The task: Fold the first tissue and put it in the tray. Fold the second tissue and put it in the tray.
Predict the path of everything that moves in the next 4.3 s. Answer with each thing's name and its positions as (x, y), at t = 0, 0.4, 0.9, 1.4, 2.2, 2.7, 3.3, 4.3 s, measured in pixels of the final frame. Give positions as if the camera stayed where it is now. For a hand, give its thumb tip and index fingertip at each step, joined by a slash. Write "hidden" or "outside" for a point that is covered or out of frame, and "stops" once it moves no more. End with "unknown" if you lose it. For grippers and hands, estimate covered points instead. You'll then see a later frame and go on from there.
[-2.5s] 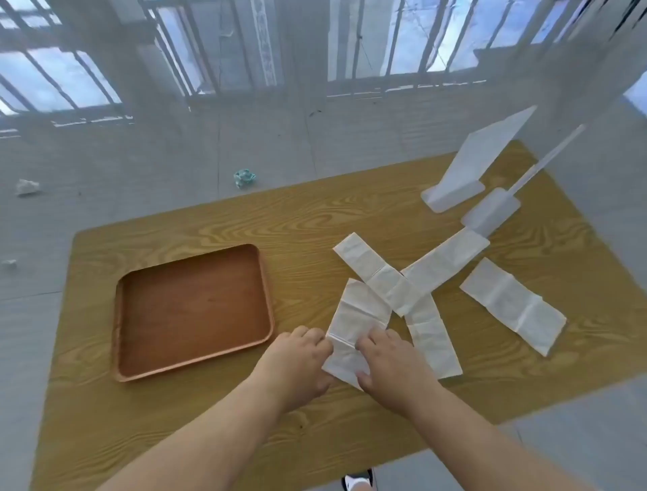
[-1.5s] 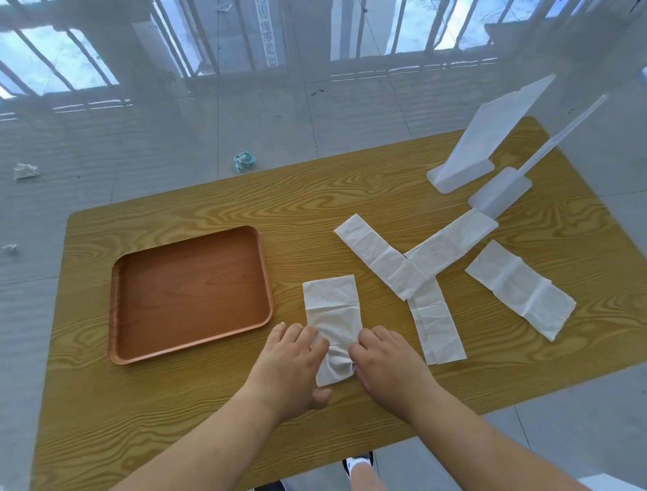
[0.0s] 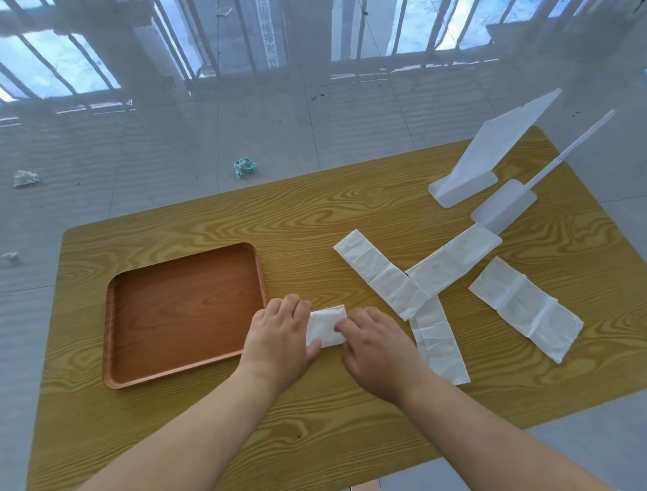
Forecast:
white paper tissue: (321, 327) (325, 329) (334, 318) (240, 300) (209, 303) stops
white paper tissue: (381, 274) (381, 274) (381, 274) (381, 274) (374, 265) (324, 319) (332, 325) (362, 328)
left hand: (321, 339)/(306, 307) (323, 343)/(304, 314) (324, 322)/(328, 316) (220, 311)/(224, 307) (262, 329)/(264, 297) (307, 330)/(301, 307) (302, 318)/(299, 299) (367, 270)/(357, 277)
right hand: (347, 345)/(340, 331) (349, 355)/(341, 348) (353, 318)/(358, 283) (247, 312)/(236, 302) (346, 296)/(361, 267) (347, 351)/(332, 322) (366, 352)/(348, 324) (395, 355)/(382, 337)

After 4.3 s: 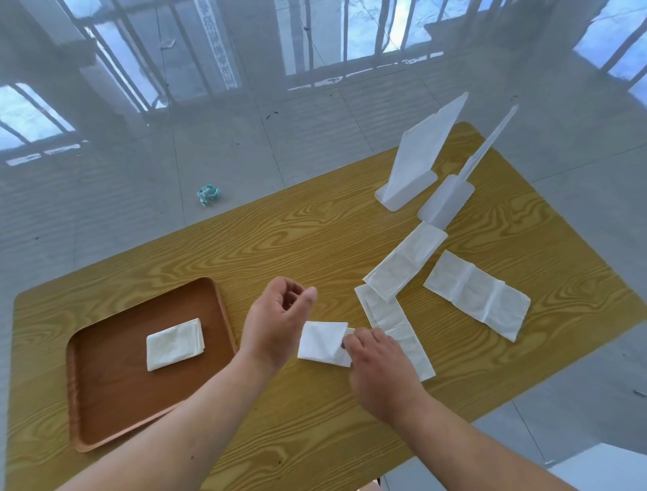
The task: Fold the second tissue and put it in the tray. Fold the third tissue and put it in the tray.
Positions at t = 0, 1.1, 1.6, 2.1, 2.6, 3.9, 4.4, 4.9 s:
white paper tissue: (326, 342) (281, 333) (186, 343) (180, 350) (180, 350) (163, 354) stops
white paper tissue: (396, 326) (396, 326) (396, 326) (396, 326) (396, 326) (318, 329) (312, 335) (331, 329)
left hand: (312, 289)/(306, 297) (261, 339)/(261, 328) (141, 342)/(138, 354) (127, 355)/(116, 370) (130, 361)/(126, 370) (293, 344)/(282, 328) (278, 342)/(274, 329) (319, 298)/(308, 309)
right hand: (358, 363)/(345, 348) (274, 337)/(267, 333) (185, 343)/(188, 350) (175, 342)/(185, 345) (180, 339)/(187, 347) (342, 363)/(326, 342) (341, 360)/(326, 331) (360, 352)/(354, 338)

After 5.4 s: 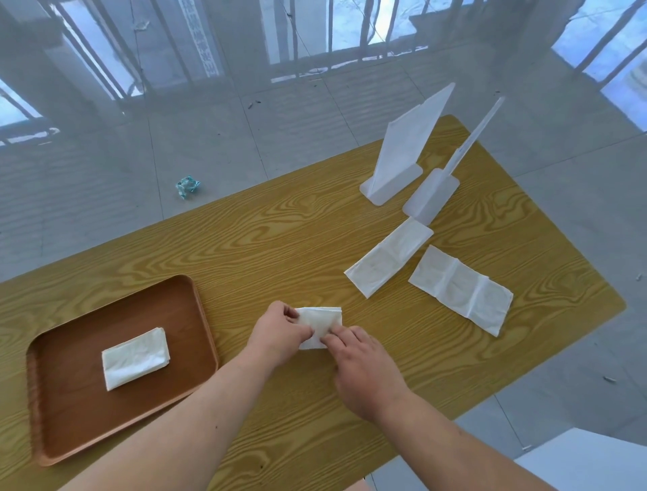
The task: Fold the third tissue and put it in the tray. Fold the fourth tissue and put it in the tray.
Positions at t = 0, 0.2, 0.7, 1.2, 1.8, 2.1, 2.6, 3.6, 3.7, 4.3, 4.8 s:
white paper tissue: (318, 326) (319, 321) (200, 327) (146, 355) (139, 354) stops
white paper tissue: (388, 257) (388, 257) (388, 257) (388, 257) (388, 257) (387, 255) (312, 338) (294, 337) (308, 335) (329, 338) (306, 318)
left hand: (311, 329)/(298, 317) (311, 331)/(299, 301) (171, 343)/(172, 338) (103, 370)/(95, 391) (188, 348)/(185, 338) (251, 363)/(252, 340) (272, 364)/(283, 339) (264, 324)/(261, 323) (292, 315)/(286, 320) (321, 336)/(305, 334) (294, 331)/(290, 306)
right hand: (341, 361)/(323, 333) (333, 336)/(335, 303) (200, 333)/(197, 328) (139, 345)/(156, 355) (271, 303)/(283, 274) (338, 316)/(350, 282) (317, 346)/(311, 338) (321, 362)/(303, 335) (324, 360)/(308, 334) (354, 366)/(336, 342) (313, 326)/(326, 310)

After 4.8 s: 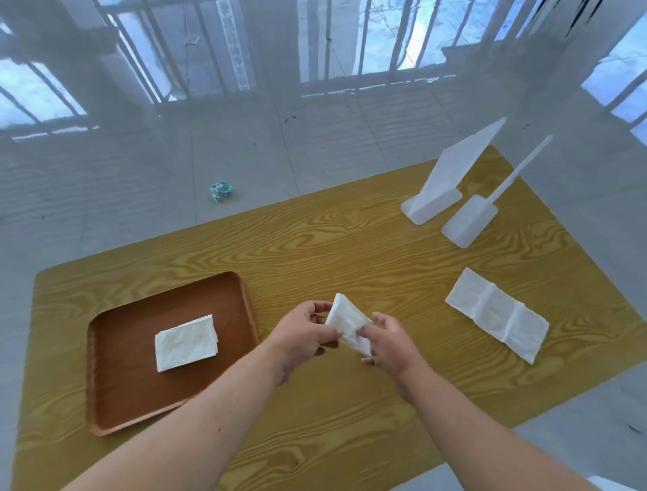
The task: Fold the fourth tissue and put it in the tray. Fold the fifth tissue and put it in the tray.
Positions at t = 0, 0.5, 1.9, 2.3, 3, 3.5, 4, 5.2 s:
white paper tissue: (349, 324) (206, 332) (184, 349) stops
white paper tissue: (497, 314) (497, 314) (497, 314) (497, 314) (496, 309) (369, 317) (332, 332) (346, 331)
left hand: (341, 334)/(336, 310) (189, 353)/(199, 336) (158, 352)/(157, 368) (175, 359)/(158, 337) (346, 367)/(340, 326) (338, 355)/(346, 319) (313, 336)/(284, 316) (341, 312)/(331, 319)
right hand: (357, 332)/(366, 319) (219, 332)/(228, 319) (201, 354)/(197, 360) (217, 346)/(235, 352) (444, 328)/(476, 300) (350, 384)/(346, 336) (357, 368)/(344, 334) (366, 375)/(353, 339)

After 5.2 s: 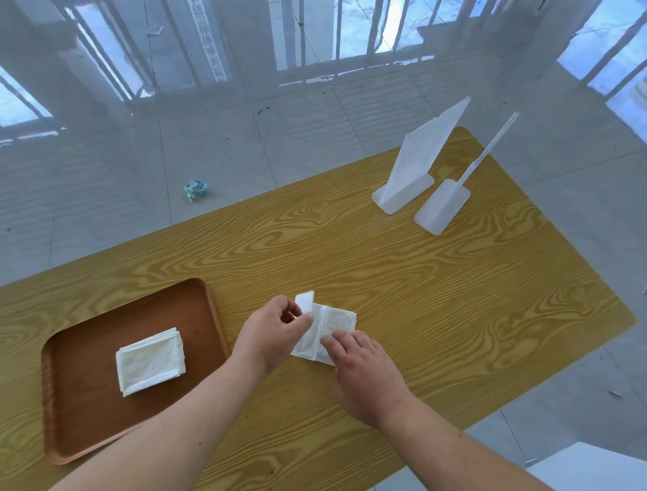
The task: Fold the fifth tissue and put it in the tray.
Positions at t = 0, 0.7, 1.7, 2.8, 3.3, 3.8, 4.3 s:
white paper tissue: (321, 329) (328, 328) (318, 328) (303, 310) (296, 304) (299, 326) (124, 354)
left hand: (308, 314)/(299, 321) (318, 351)/(299, 320) (293, 319)/(287, 322) (293, 313)/(289, 318) (302, 333)/(289, 319) (293, 349)/(288, 340) (163, 342)/(168, 347)
right hand: (340, 375)/(326, 339) (347, 371)/(333, 345) (340, 373)/(326, 351) (330, 348)/(327, 314) (323, 356)/(312, 329) (313, 318)/(308, 321) (198, 337)/(193, 338)

